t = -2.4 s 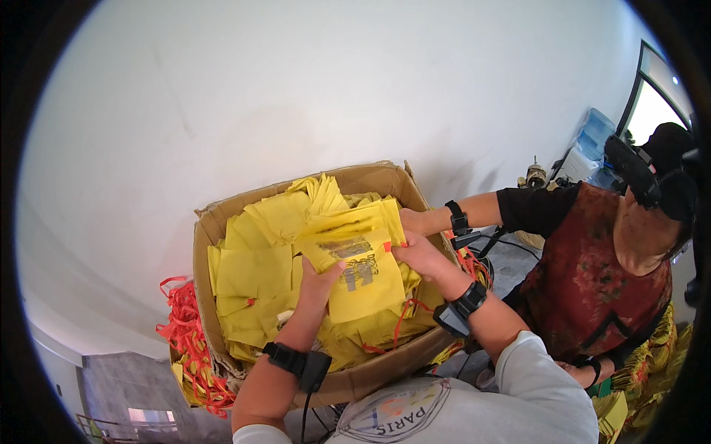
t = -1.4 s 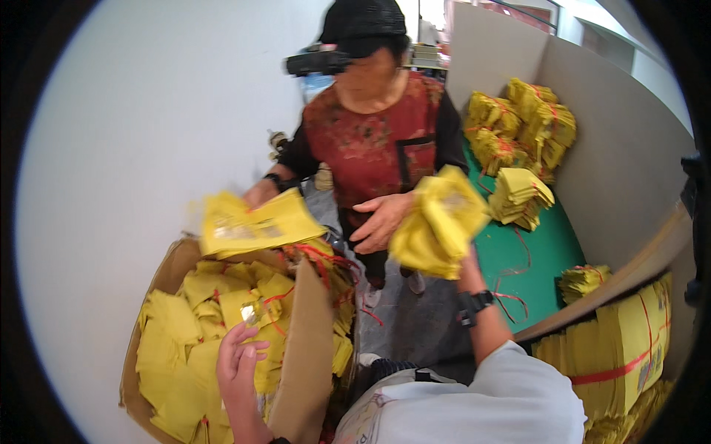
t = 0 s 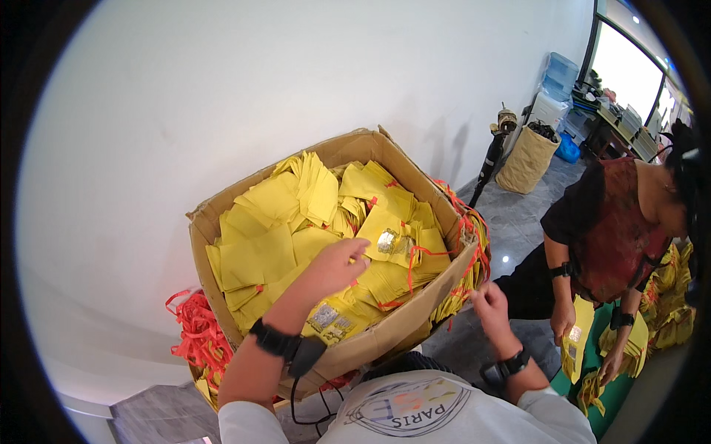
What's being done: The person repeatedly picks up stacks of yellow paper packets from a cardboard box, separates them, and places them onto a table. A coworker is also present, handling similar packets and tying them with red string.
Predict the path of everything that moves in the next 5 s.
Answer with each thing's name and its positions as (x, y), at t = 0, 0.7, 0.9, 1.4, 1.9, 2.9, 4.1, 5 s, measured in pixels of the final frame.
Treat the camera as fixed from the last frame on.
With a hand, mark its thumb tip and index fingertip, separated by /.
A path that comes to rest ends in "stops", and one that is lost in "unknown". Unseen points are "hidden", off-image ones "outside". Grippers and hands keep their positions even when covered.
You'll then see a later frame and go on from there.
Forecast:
thick stack of yellow paper packets: (372, 191) (372, 191) (364, 186) (376, 191) (367, 193) (376, 193) (365, 165) (390, 173)
yellow paper packet with foil print: (388, 238) (388, 238) (388, 238) (388, 238) (373, 249) (374, 255) (348, 224) hidden
left hand: (363, 263)/(363, 245) (381, 225)/(382, 222) (374, 240)/(376, 235) (346, 238)/(341, 227) (340, 247)/(336, 235) (338, 252)/(334, 239) (317, 229)/(297, 209) (329, 214)/(312, 200)
right hand: (470, 293)/(479, 302) (384, 183)/(384, 165) (374, 194)/(375, 168) (386, 192)/(390, 170) (373, 206)/(384, 171) (385, 198)/(390, 176) (383, 173)/(383, 155) (419, 163)/(407, 161)

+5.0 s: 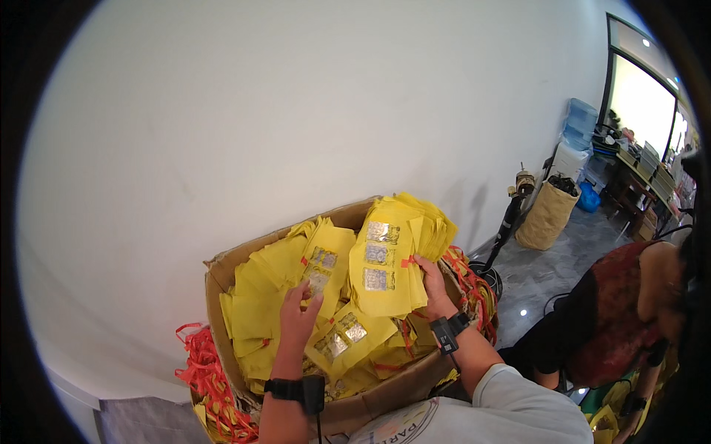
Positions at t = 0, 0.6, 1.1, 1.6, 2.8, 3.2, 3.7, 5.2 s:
thick stack of yellow paper packets: (394, 253) (356, 290) (355, 292) (345, 291) (354, 301) (486, 341) (623, 432) outside
left hand: (325, 301)/(312, 284) (325, 299)/(325, 288) (337, 296)/(325, 281) (334, 296)/(319, 279) (337, 308)/(329, 290) (348, 301)/(358, 298) (362, 315)/(369, 312) (324, 315)/(331, 313)
right hand: (416, 256)/(407, 251) (386, 264)/(367, 271) (382, 267)/(362, 278) (373, 265)/(353, 274) (358, 305)/(360, 282) (502, 361)/(522, 331) (610, 436)/(618, 430) (456, 389)/(461, 398)

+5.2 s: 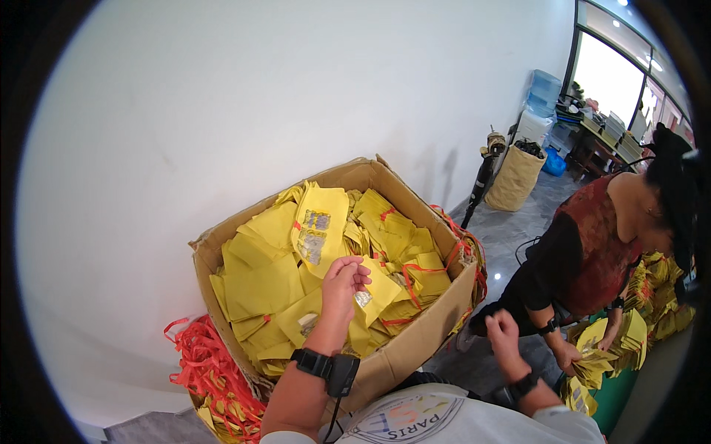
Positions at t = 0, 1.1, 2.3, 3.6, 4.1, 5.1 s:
thin bunch of yellow paper packets: (318, 228) (324, 226) (380, 299) (376, 285) (378, 285) (394, 284)
stack of yellow paper packets with red marks: (384, 220) (384, 220) (384, 220) (380, 205) (386, 226) (372, 238)
left hand: (352, 264)/(359, 261) (318, 238)/(306, 229) (357, 273)/(363, 262) (364, 265)/(363, 257) (366, 257)/(364, 252) (382, 264)/(388, 256)
right hand: (489, 322)/(495, 331) (353, 205)/(345, 192) (388, 259)/(387, 255) (402, 205)/(404, 195) (397, 208)/(398, 203) (407, 224)/(403, 216)

